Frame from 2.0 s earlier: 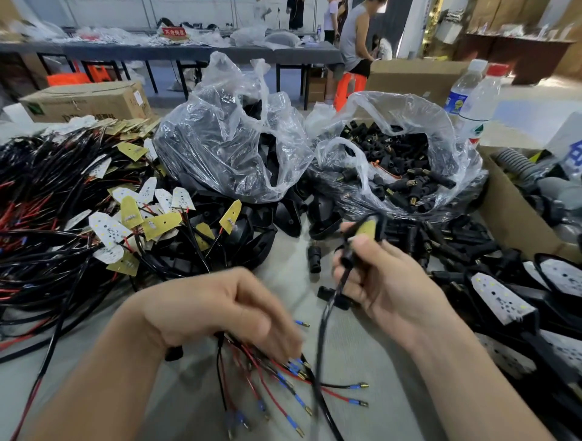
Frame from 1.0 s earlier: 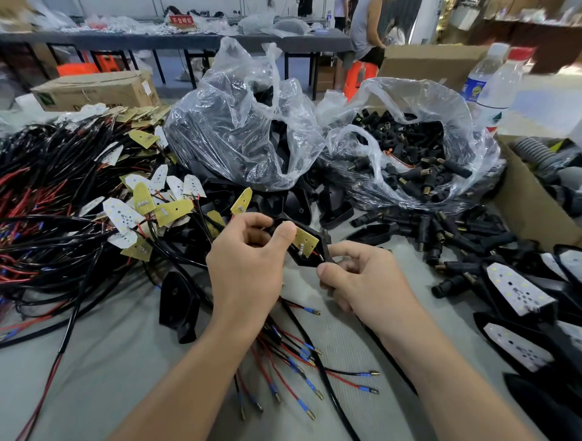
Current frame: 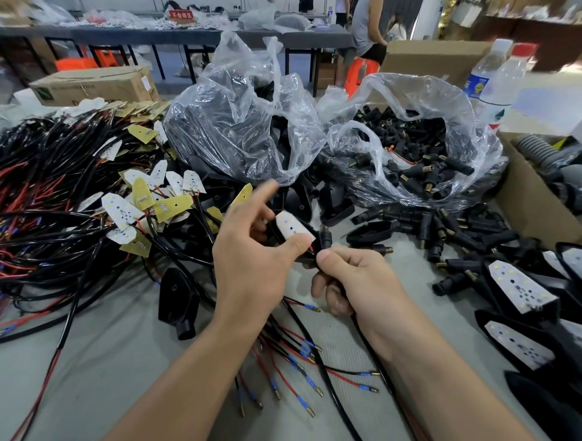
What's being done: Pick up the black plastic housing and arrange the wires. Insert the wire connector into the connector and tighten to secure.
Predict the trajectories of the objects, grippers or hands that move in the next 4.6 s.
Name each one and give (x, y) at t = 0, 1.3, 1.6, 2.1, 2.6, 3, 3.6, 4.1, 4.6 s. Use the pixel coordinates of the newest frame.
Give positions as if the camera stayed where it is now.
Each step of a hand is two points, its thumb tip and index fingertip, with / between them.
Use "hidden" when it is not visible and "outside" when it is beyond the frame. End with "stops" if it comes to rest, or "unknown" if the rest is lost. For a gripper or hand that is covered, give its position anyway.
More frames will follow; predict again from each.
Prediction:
black plastic lamp housing: (298, 238) (337, 323) (347, 371) (349, 383) (352, 388) (346, 384) (343, 386) (345, 389) (343, 391)
LED board with black cable: (362, 336) (370, 267) (357, 301) (295, 278) (298, 308) (300, 325) (292, 344) (294, 346) (289, 342)
black connector stem with brass thread: (344, 281) (344, 281) (344, 281) (352, 274) (358, 269) (336, 249) (338, 250) (347, 247) (349, 243)
left hand: (309, 233)/(279, 182) (330, 316)/(361, 288) (300, 219)/(318, 236) (280, 231)/(295, 230) (294, 248)/(300, 227) (289, 260)/(307, 236) (312, 258)/(330, 247) (322, 255)/(339, 251) (319, 248)/(327, 243)
right hand: (318, 254)/(315, 277) (371, 222)/(356, 209) (338, 261)/(318, 262) (309, 319)/(279, 323) (330, 277)/(328, 265) (333, 261)/(329, 251) (333, 259)/(326, 237) (340, 254)/(338, 241) (342, 247)/(342, 234)

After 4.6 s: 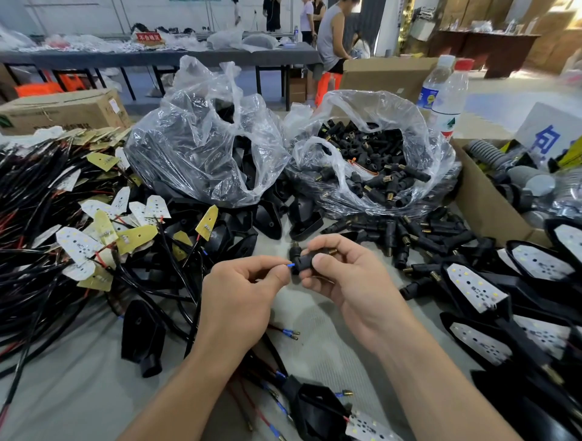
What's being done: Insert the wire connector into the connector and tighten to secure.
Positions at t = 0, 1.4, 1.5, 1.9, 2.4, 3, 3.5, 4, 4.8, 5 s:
black plastic lamp housing: (318, 411) (321, 411) (322, 411) (322, 409) (322, 410) (322, 413) (333, 434) (348, 428) (356, 430) (356, 430)
LED board with black cable: (262, 366) (259, 365) (258, 365) (271, 351) (275, 342) (271, 344) (272, 354) (317, 343) stops
black connector stem with brass thread: (311, 260) (324, 257) (323, 258) (314, 258) (314, 259) (307, 263) (303, 274) (327, 260) stops
left hand: (288, 264)/(294, 260) (283, 271)/(293, 265) (282, 272)/(292, 263) (294, 276)/(293, 256) (291, 284)/(292, 262) (297, 282)/(293, 281) (275, 266)/(272, 257) (294, 276)/(301, 269) (284, 280)/(291, 284) (282, 279)/(291, 278)
right hand: (310, 261)/(308, 250) (324, 262)/(320, 243) (323, 263)/(317, 247) (311, 260)/(312, 247) (313, 257)/(314, 245) (317, 245)/(302, 252) (322, 240)/(294, 264) (349, 233)/(322, 249) stops

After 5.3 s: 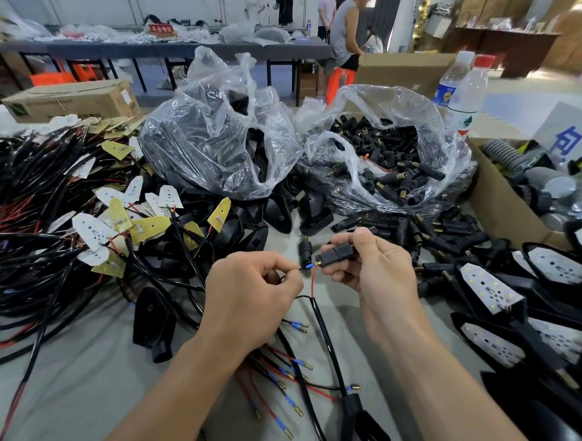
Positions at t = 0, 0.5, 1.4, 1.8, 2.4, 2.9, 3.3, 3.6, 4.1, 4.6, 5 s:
black plastic lamp housing: (364, 426) (365, 424) (365, 426) (366, 425) (364, 425) (367, 428) (359, 436) (360, 437) (361, 437) (356, 438) (346, 439)
LED board with black cable: (327, 338) (328, 337) (327, 339) (331, 339) (330, 342) (334, 342) (324, 351) (322, 346) (327, 348) (326, 357) (312, 360)
black connector stem with brass thread: (336, 255) (335, 254) (337, 257) (339, 256) (337, 259) (339, 259) (332, 266) (340, 261) (333, 263) (328, 267) (322, 269)
left hand: (294, 274)/(302, 273) (292, 274)/(301, 273) (295, 274)/(302, 275) (297, 276)/(305, 282) (295, 274)/(304, 280) (310, 277)/(312, 294) (310, 275)/(310, 289) (301, 262)/(307, 278) (303, 273)/(308, 282) (324, 278)/(319, 242) (327, 273)/(325, 260)
right hand: (360, 228)/(333, 242) (359, 228)/(332, 242) (359, 233)/(334, 247) (360, 232)/(335, 246) (354, 234)/(330, 249) (362, 234)/(336, 250) (348, 236)/(326, 256) (358, 235)/(336, 250) (352, 236)/(328, 245) (339, 237)/(321, 247) (326, 242)/(323, 257)

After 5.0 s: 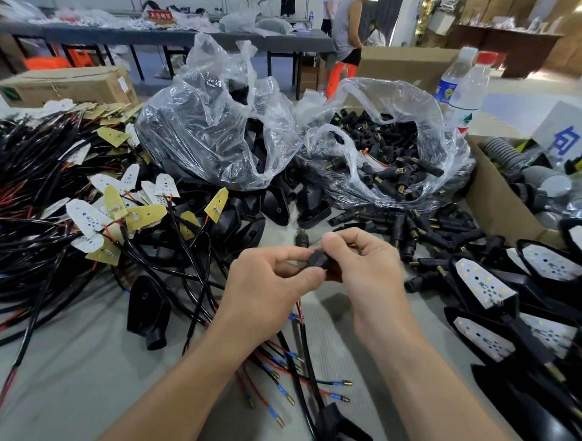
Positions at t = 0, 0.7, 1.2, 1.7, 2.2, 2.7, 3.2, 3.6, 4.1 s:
black plastic lamp housing: (338, 427) (326, 409) (331, 399) (297, 359) (313, 322) (299, 315) (308, 283) (306, 289) (302, 295)
LED board with black cable: (306, 350) (301, 340) (320, 314) (305, 276) (333, 254) (323, 261) (332, 245) (376, 224) (380, 236)
black connector stem with brass thread: (318, 261) (321, 272) (338, 276) (323, 249) (366, 231) (339, 247) (353, 234) (333, 250) (338, 255)
left hand: (324, 265)/(322, 252) (328, 283)/(329, 274) (333, 276)/(348, 308) (315, 250)/(341, 276) (323, 294)/(335, 275) (309, 267)/(324, 292) (309, 278)/(315, 268) (311, 280)/(325, 281) (304, 286)/(321, 286)
right hand: (324, 234)/(320, 249) (366, 217)/(358, 231) (384, 216)/(382, 228) (327, 226)/(316, 239) (374, 213)/(365, 220) (336, 237)/(331, 235) (353, 218)/(349, 232) (327, 239)/(328, 251) (332, 259)/(328, 252)

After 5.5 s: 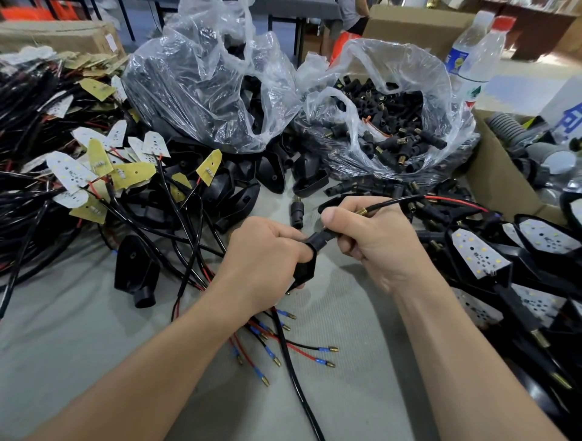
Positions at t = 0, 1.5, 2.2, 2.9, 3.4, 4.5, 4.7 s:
black plastic lamp housing: (304, 266) (308, 237) (299, 234) (295, 229) (303, 227) (320, 237) (314, 236)
LED board with black cable: (389, 202) (419, 202) (406, 200) (407, 202) (413, 199) (419, 189) (420, 177)
black connector stem with brass thread: (333, 231) (362, 214) (347, 217) (337, 219) (341, 215) (364, 209) (356, 201)
left hand: (304, 253)/(320, 253) (298, 245)/(311, 220) (295, 228)/(301, 211) (286, 217)/(302, 204) (299, 217)/(311, 203) (312, 244)/(324, 224) (308, 246)/(320, 222)
right hand: (320, 213)/(334, 228) (361, 195)/(368, 205) (341, 189)/(345, 209) (332, 196)/(332, 217) (341, 181)/(335, 217) (349, 184)/(348, 220) (338, 177)/(338, 211)

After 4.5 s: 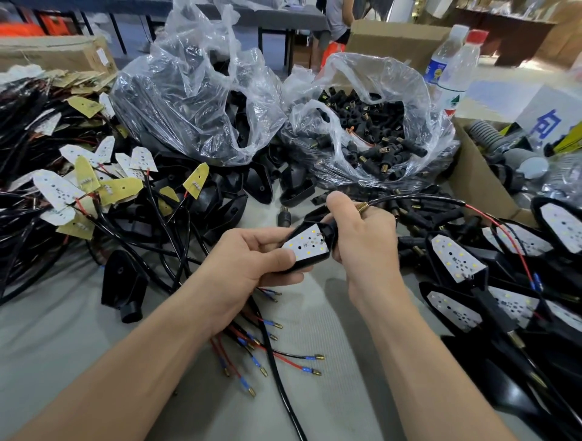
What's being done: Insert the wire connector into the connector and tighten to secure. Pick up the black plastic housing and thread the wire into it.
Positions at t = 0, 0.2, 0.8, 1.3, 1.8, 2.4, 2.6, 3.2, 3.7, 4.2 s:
black plastic lamp housing: (307, 246) (301, 245) (348, 247) (523, 260) (525, 256) stops
LED board with black cable: (400, 196) (400, 185) (348, 242) (518, 256) (525, 253) stops
black connector stem with brass thread: (349, 216) (341, 210) (408, 246) (553, 300) (561, 294) stops
LED board with black cable: (269, 349) (269, 349) (269, 349) (269, 349) (269, 349) (275, 360) (288, 353) (331, 270) (337, 213) (375, 197)
left hand: (297, 253)/(308, 233) (294, 255)/(305, 232) (353, 245)/(365, 256) (500, 304)/(518, 255) (304, 282)/(344, 276) (199, 253)/(181, 216) (200, 244)/(199, 229) (327, 309)/(334, 295) (313, 236)/(331, 231) (288, 228)/(291, 227)
right hand: (330, 194)/(333, 228) (319, 188)/(322, 220) (458, 293)/(449, 243) outside (330, 301)/(311, 270) (234, 273)/(229, 267) (254, 271)/(267, 260) (339, 209)/(342, 200) (342, 211)/(336, 208) (347, 205)/(342, 208)

